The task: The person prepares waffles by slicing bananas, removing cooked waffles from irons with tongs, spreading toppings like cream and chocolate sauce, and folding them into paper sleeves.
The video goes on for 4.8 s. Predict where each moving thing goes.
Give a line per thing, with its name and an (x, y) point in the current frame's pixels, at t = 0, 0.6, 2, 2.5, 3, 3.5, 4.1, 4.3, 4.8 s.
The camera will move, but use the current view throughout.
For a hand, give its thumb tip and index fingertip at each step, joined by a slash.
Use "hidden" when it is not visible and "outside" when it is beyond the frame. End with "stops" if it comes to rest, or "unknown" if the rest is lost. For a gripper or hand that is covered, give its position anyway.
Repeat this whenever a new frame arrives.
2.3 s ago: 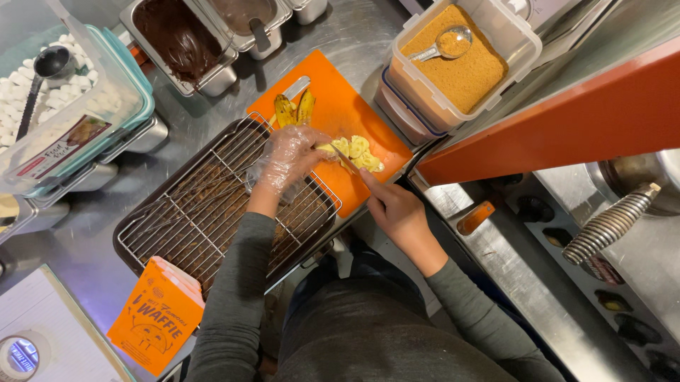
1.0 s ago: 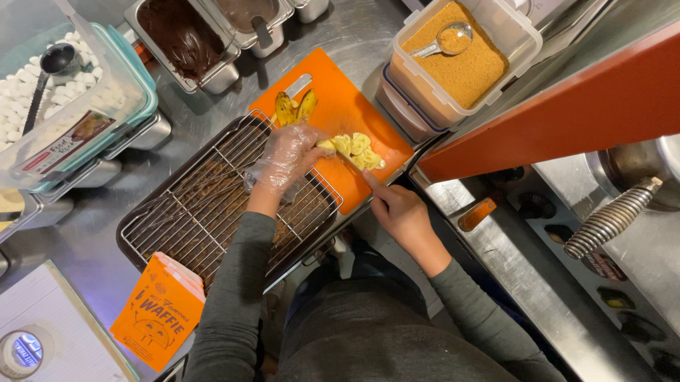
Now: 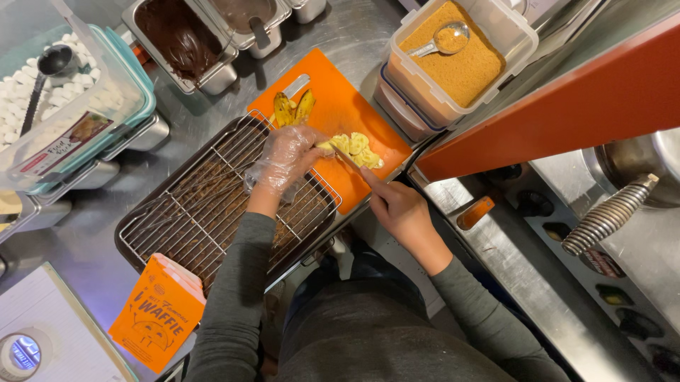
black-handled kitchen knife: (358, 169) (355, 166) (353, 166) (350, 161) (350, 161) (350, 162) (348, 163) (348, 159) (343, 159)
right hand: (375, 197)/(365, 167) (372, 195)/(361, 165) (374, 190)/(360, 167) (366, 185)/(351, 159) (368, 185)/(353, 160) (372, 188)/(357, 163) (366, 182)/(350, 161) (371, 181)/(355, 160) (361, 173)/(345, 157)

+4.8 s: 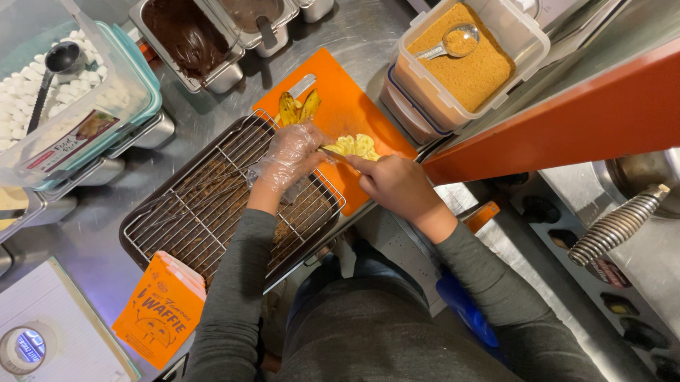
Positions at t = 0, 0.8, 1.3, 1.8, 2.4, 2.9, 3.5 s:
black-handled kitchen knife: (346, 160) (363, 142) (368, 143) (384, 149) (396, 155) (332, 61) (355, 66)
slotted metal tongs: (195, 207) (195, 207) (195, 207) (195, 207) (195, 207) (195, 207) (178, 194)
left hand: (327, 159)/(329, 141) (328, 145)/(330, 138) (327, 138)/(325, 130) (347, 154)/(346, 150) (324, 151)/(323, 138) (326, 179)/(329, 173) (185, 297)/(184, 276)
right hand: (364, 174)/(348, 158) (378, 162)/(363, 148) (385, 167)/(374, 149) (379, 174)/(363, 154) (389, 182)/(383, 155) (346, 96)/(330, 74) (220, 185)/(184, 174)

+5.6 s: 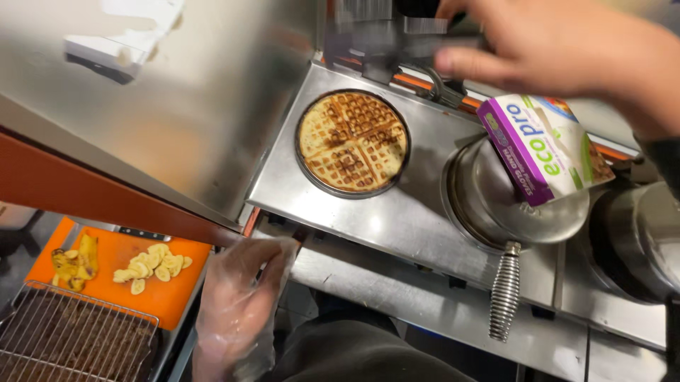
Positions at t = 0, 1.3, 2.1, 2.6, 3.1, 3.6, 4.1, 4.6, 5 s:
slotted metal tongs: (425, 48) (451, 87) (456, 83) (412, 84) (303, 311) outside outside outside outside
round golden waffle: (353, 141) (379, 122) (381, 109) (389, 96) (246, 330) outside outside outside outside
waffle iron lid with coil handle: (377, 27) (412, 35) (412, 35) (412, 35) (412, 35) hidden hidden hidden hidden
left hand: (283, 258)/(284, 250) (394, 125)/(375, 137) (360, 114)/(352, 103) (368, 105)/(354, 82) outside outside outside outside outside
right hand: (448, 61)/(446, 18) (498, 70)/(470, 61) (489, 91)/(483, 70) (418, 97)/(422, 86) (343, 316)/(340, 307) outside outside outside/(82, 381) outside/(63, 377)

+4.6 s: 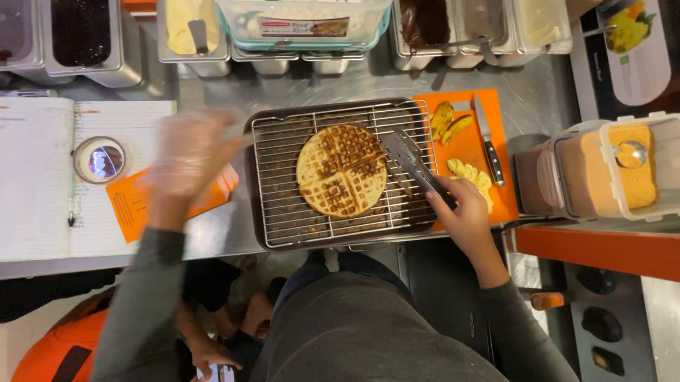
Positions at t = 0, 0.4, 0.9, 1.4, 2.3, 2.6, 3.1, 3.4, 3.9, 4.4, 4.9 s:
slotted metal tongs: (423, 175) (424, 161) (424, 184) (361, 215) (444, 167) (509, 155) (396, 198) (406, 179) (407, 183) (384, 168) (391, 178)
round golden waffle: (341, 171) (347, 174) (407, 180) (319, 226) (419, 132) (493, 114) (346, 172) (365, 184) (359, 179) (321, 163) (315, 169)
left hand: (250, 142)/(232, 125) (358, 148)/(339, 138) (395, 196)/(401, 174) (278, 220)/(268, 212) (250, 200)/(244, 190) (271, 197)/(266, 184) (324, 154)/(324, 148) (353, 169)/(345, 158) (244, 146)/(239, 134) (298, 145)/(292, 138) (313, 154)/(301, 121)
right hand: (430, 192)/(437, 175) (439, 179)/(439, 161) (429, 192)/(422, 168) (386, 221)/(387, 206) (446, 180)/(454, 178) (499, 161)/(517, 151) (414, 212)/(413, 187) (410, 195)/(414, 176) (417, 199)/(425, 188) (391, 188)/(395, 166) (394, 198)/(395, 189)

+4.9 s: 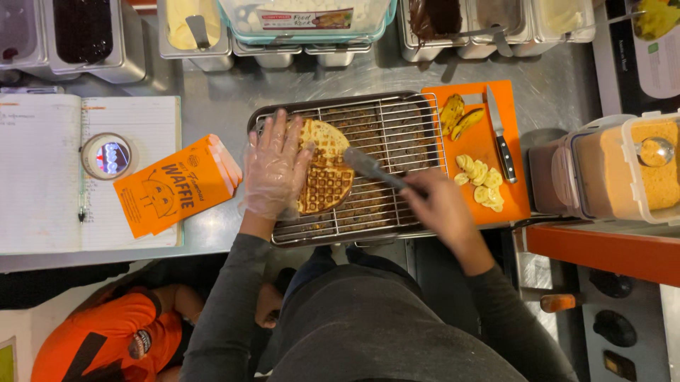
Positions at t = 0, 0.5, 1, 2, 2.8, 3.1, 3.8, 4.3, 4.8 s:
slotted metal tongs: (388, 177) (361, 189) (350, 218) (379, 173) (369, 185) (399, 197) (314, 127) stops
round golden waffle: (310, 167) (310, 167) (310, 165) (315, 176) (323, 148) (298, 157) (288, 157) stops
metal spreading spatula: (198, 32) (198, 32) (198, 32) (198, 32) (198, 32) (198, 32) (198, 32) (180, 27) (163, 22)
left hand: (310, 151)/(298, 117) (308, 151)/(297, 119) (307, 149)/(297, 117) (331, 146)/(330, 129) (297, 157)/(287, 135) (283, 148)/(272, 142) (203, 101)/(218, 96) (176, 55)/(183, 60) (175, 57)/(183, 56)
right hand: (392, 197)/(393, 188) (379, 200)/(381, 190) (375, 224)/(376, 217) (399, 186)/(398, 166) (384, 204)/(385, 193) (413, 217)/(414, 204) (233, 86)/(198, 39) (188, 33)/(191, 33) (198, 41)/(194, 34)

